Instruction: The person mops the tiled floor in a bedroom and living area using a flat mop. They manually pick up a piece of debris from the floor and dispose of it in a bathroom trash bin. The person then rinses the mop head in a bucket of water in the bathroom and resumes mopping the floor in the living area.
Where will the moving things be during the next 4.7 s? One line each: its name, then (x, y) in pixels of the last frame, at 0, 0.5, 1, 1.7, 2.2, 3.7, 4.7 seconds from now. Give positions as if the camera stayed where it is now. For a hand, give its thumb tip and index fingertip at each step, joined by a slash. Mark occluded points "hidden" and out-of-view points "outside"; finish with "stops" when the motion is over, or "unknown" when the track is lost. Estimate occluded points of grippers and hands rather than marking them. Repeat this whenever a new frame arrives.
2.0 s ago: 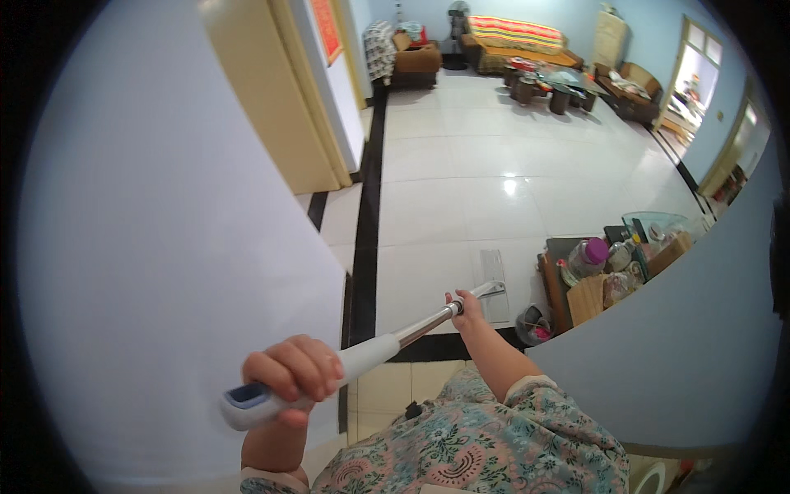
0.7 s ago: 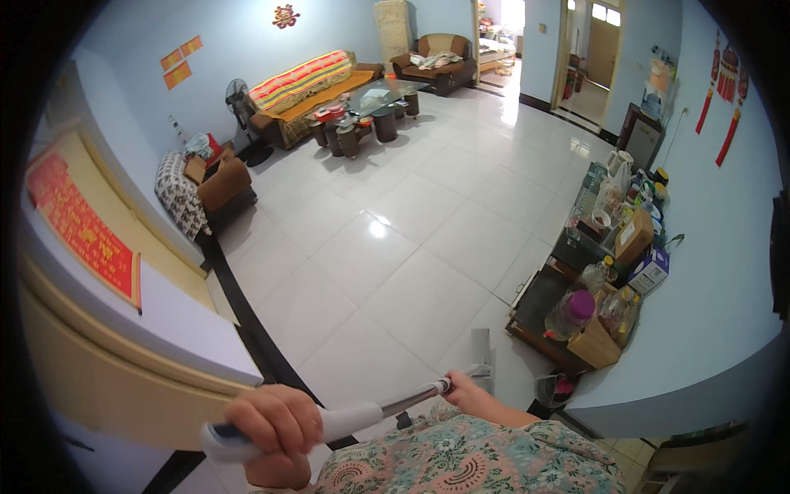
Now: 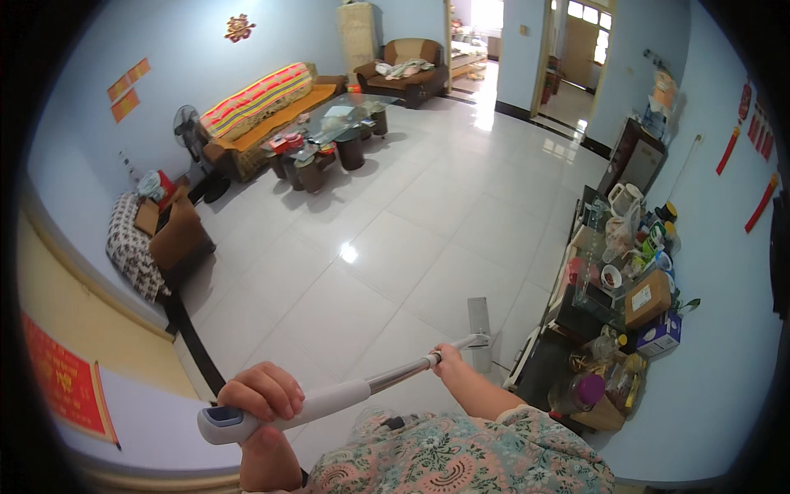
flat mop with white and steel handle: (430, 361) (430, 250) (462, 177) (461, 111) (476, 95) (500, 71) (502, 48)
left hand: (278, 437)/(265, 412) (326, 156)/(326, 160) (412, 91)/(411, 94) (423, 68)/(424, 64) (447, 59)/(448, 57) (486, 42)/(486, 41) (500, 44)/(503, 43)
right hand: (435, 345)/(437, 348) (452, 285)/(453, 289) (477, 227)/(477, 231) (478, 150)/(478, 151) (487, 130)/(486, 129) (505, 96)/(506, 98) (501, 47)/(503, 47)

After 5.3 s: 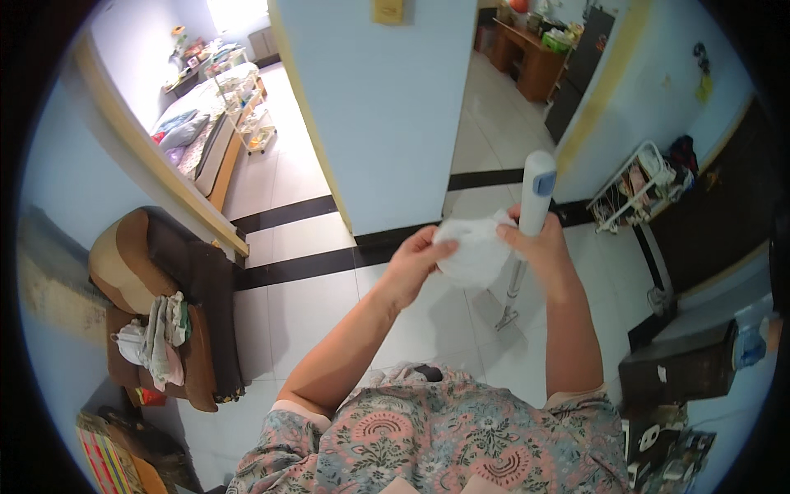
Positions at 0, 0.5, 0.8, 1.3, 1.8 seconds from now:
flat mop with white and steel handle: (518, 270) (565, 245) (592, 262) (622, 243) (609, 237)
white tissue: (474, 249) (435, 233) (435, 249) (455, 212) (476, 181)
left hand: (454, 244)/(456, 239) (421, 219)/(427, 217) (426, 233)/(433, 235) (455, 208)/(457, 207) (476, 176)/(479, 176)
right hand: (502, 227)/(508, 218) (572, 211)/(576, 215) (602, 240)/(599, 250) (643, 231)/(640, 241) (632, 237)/(627, 242)

